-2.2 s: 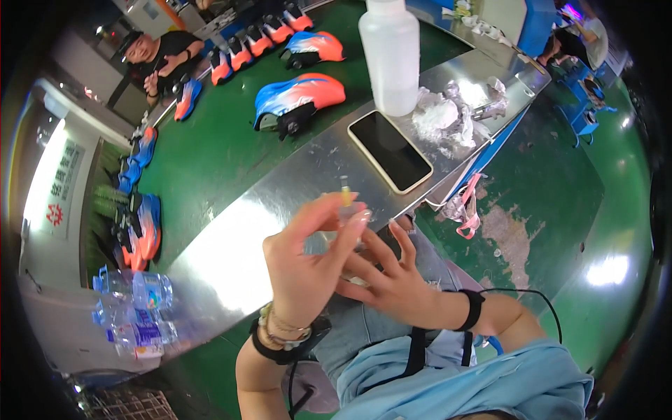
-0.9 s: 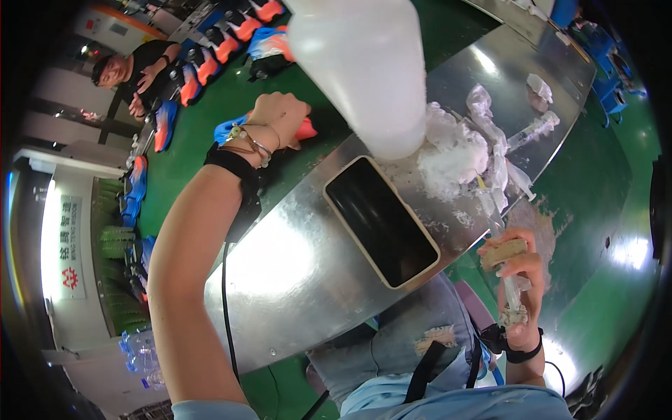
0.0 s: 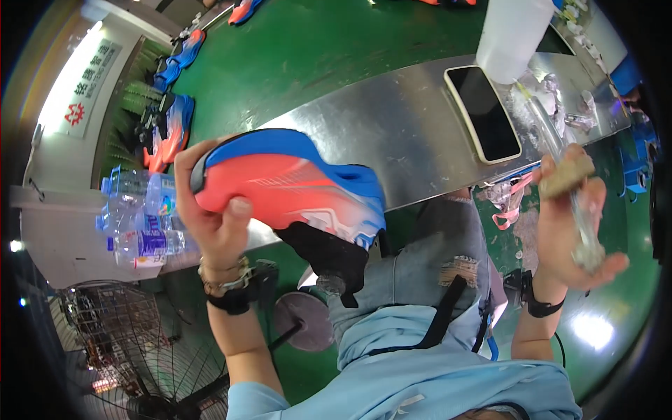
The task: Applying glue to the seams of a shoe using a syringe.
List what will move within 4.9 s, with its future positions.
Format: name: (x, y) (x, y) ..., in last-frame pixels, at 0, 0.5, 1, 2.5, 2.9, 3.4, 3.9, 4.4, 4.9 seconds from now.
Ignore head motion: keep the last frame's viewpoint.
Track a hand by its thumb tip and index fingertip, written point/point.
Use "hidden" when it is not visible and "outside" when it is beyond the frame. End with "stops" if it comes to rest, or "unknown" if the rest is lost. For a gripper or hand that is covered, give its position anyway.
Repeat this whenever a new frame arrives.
glue syringe with sponge grip: (565, 173) (490, 260) (469, 201) (430, 220) (420, 205) (393, 193) (389, 215) (435, 260) (486, 254)
coral and blue sneaker: (294, 205) (290, 217) (292, 166) (284, 172) (282, 179) (284, 187) (319, 218) (332, 212) (355, 181)
left hand: (248, 192)/(207, 139) (317, 262)/(262, 130) (298, 232)/(276, 93) (203, 100)/(197, 92) (211, 109)/(209, 108) (211, 212)/(210, 205) (318, 287)/(320, 265) (351, 267)/(373, 234) (386, 195)/(407, 170)
right hand: (624, 262)/(583, 210) (614, 347)/(537, 360) (617, 251)/(540, 296) (521, 233)/(458, 262) (489, 237)/(439, 251) (430, 231)/(398, 233) (447, 238)/(396, 247) (514, 302)/(473, 299) (538, 336)/(517, 316)

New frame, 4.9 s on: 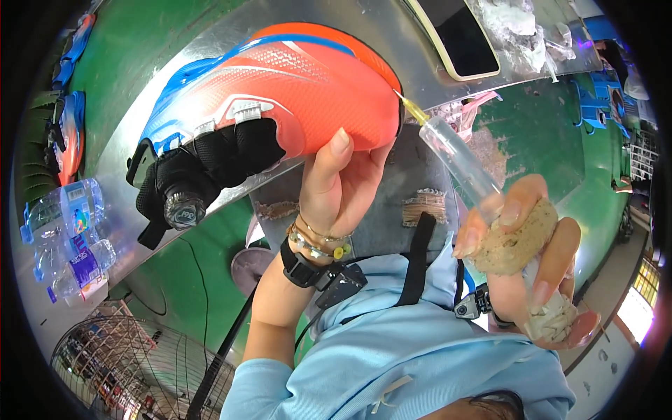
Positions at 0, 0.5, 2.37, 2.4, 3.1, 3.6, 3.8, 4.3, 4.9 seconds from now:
glue syringe with sponge grip: (496, 215) (470, 207) (547, 100) (549, 101) (552, 90) (541, 81) (555, 84) (578, 233) (541, 154)
coral and blue sneaker: (268, 115) (253, 64) hidden hidden hidden hidden (90, 192) stops
coral and blue sneaker: hidden hidden outside outside outside (207, 109) (193, 193) hidden hidden
left hand: (321, 129)/(348, 88) (313, 58)/(331, 46) outside outside outside (99, 150)/(75, 107) (102, 193)/(66, 126) unknown
right hand: (576, 349)/(542, 309) (530, 383)/(495, 334) (573, 148)/(544, 140) (576, 149)/(546, 142) (562, 139)/(549, 120) (541, 97)/(519, 90) (565, 114)/(537, 104) unknown

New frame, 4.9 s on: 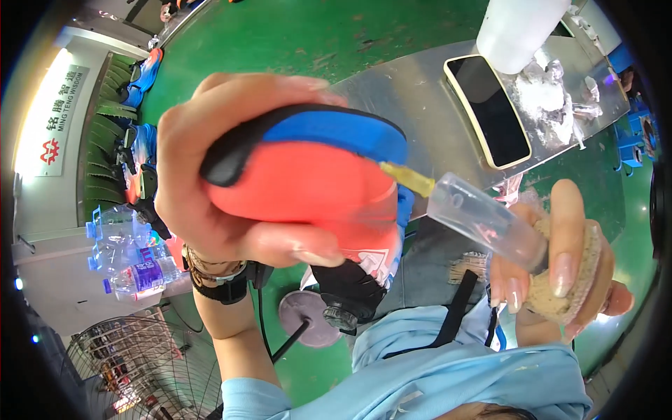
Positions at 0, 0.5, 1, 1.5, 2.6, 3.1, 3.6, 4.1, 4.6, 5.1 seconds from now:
glue syringe with sponge grip: (525, 247) (467, 231) (459, 246) (444, 226) (439, 273) (519, 284) (525, 269) (492, 265) (507, 248) (581, 157)
coral and blue sneaker: (320, 194) (307, 162) (281, 183) (290, 171) (341, 233) (385, 204) (394, 178) (398, 142) (408, 113) (194, 93)
left hand: (335, 311)/(284, 77) (219, 153)/(200, 52) (165, 117)/(192, 95) (195, 144)/(221, 135) (338, 305)/(348, 269) (398, 237)/(419, 190) (418, 181)/(434, 143) (419, 143)/(430, 140) (410, 125)/(420, 121) (190, 118)/(199, 112)
right hand: (628, 303)/(566, 333) (567, 257)/(515, 290) (539, 278)/(489, 284) (515, 272)/(458, 271) (526, 299)/(464, 314) (562, 373)/(541, 356) (540, 380)/(541, 332) (500, 380)/(494, 332) (510, 348)/(504, 301) (591, 212)/(569, 185)

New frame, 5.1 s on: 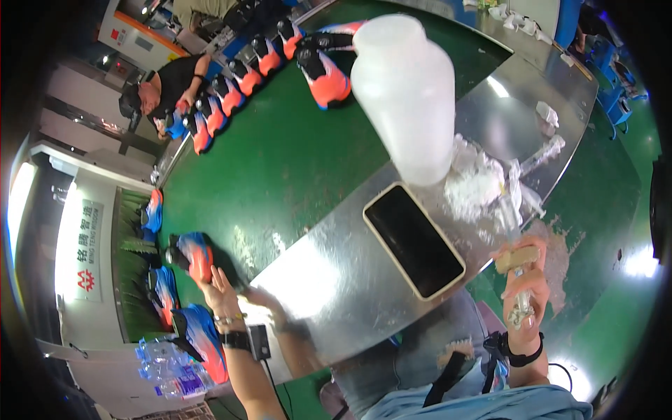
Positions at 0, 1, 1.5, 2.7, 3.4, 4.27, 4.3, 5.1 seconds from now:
glue syringe with sponge grip: (517, 257) (521, 258) (500, 261) (400, 402) (354, 369) (364, 375) (363, 373) (349, 384)
coral and blue sneaker: (192, 255) (191, 270) stops
coral and blue sneaker: (323, 76) (319, 123) (287, 391) (258, 383) (254, 348) (271, 329) (274, 326) (303, 374)
left hand: (196, 270)/(203, 261) (285, 163)/(295, 160) outside/(286, 413) (247, 418)/(207, 337) (172, 331)/(198, 289) (185, 292)/(218, 285) (190, 296)/(223, 289) (329, 409)/(332, 384)
right hand: (523, 324)/(503, 293) (539, 318)/(516, 298) (506, 299)/(489, 279) outside (409, 396)/(381, 407) (403, 406)/(387, 407) (398, 408)/(383, 405) (385, 401)/(374, 405)

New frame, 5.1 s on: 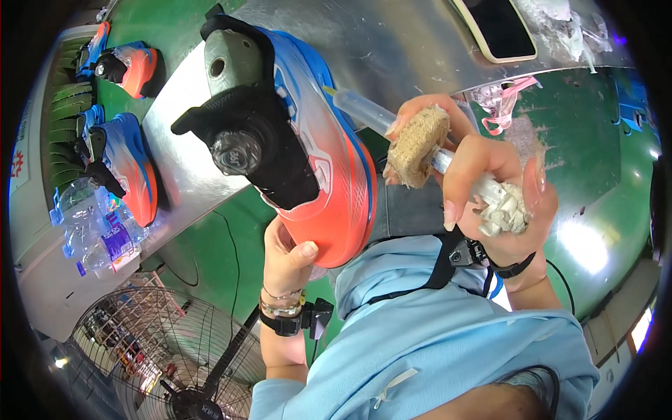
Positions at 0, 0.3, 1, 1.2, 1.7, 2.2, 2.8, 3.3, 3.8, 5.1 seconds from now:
glue syringe with sponge grip: (418, 145) (462, 197) (554, 206) (545, 202) (502, 203) (554, 173) (582, 66) (573, 76) (616, 69) (553, 302)
coral and blue sneaker: (289, 142) (293, 139) (326, 72) (320, 59) (313, 27) (259, 10) (136, 41) stops
left hand: (311, 246)/(309, 203) (319, 236)/(336, 179) (400, 88)/(410, 45) (395, 64)/(404, 27) (388, 15)/(410, 20) outside outside unknown
right hand: (560, 165)/(446, 217) (612, 250)/(488, 285) (609, 338)/(563, 322) (607, 364)/(548, 333) (537, 363)/(489, 303) (542, 335)/(535, 270) (600, 114)/(567, 99) (593, 120)/(564, 103) (636, 136)/(617, 118) unknown

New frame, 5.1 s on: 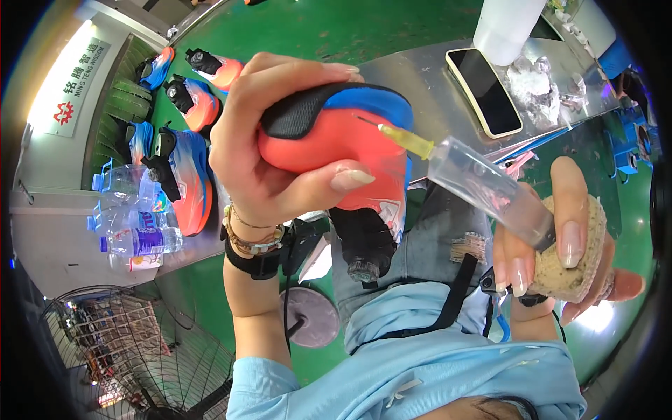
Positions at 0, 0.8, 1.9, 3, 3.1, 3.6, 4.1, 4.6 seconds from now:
glue syringe with sponge grip: (530, 220) (462, 154) (443, 177) (427, 197) (434, 207) (505, 231) (504, 217) (476, 222)
coral and blue sneaker: (341, 157) (329, 97) (292, 147) (342, 173) (341, 175) (383, 143) (398, 117) (401, 88)
left hand: (371, 205)/(315, 61) (253, 55)/(229, 27) (213, 91)/(210, 92) (335, 261)/(338, 238) (341, 259)/(347, 232) (403, 189)/(420, 156) (413, 130)/(429, 114) (411, 100)/(425, 109)
right hand: (628, 293)/(565, 312) (561, 166)/(509, 215) (493, 207)/(456, 223) (479, 208)/(438, 243) (489, 218)/(449, 255) (582, 282)/(521, 292) (551, 305)/(500, 278) (482, 306)/(469, 266)

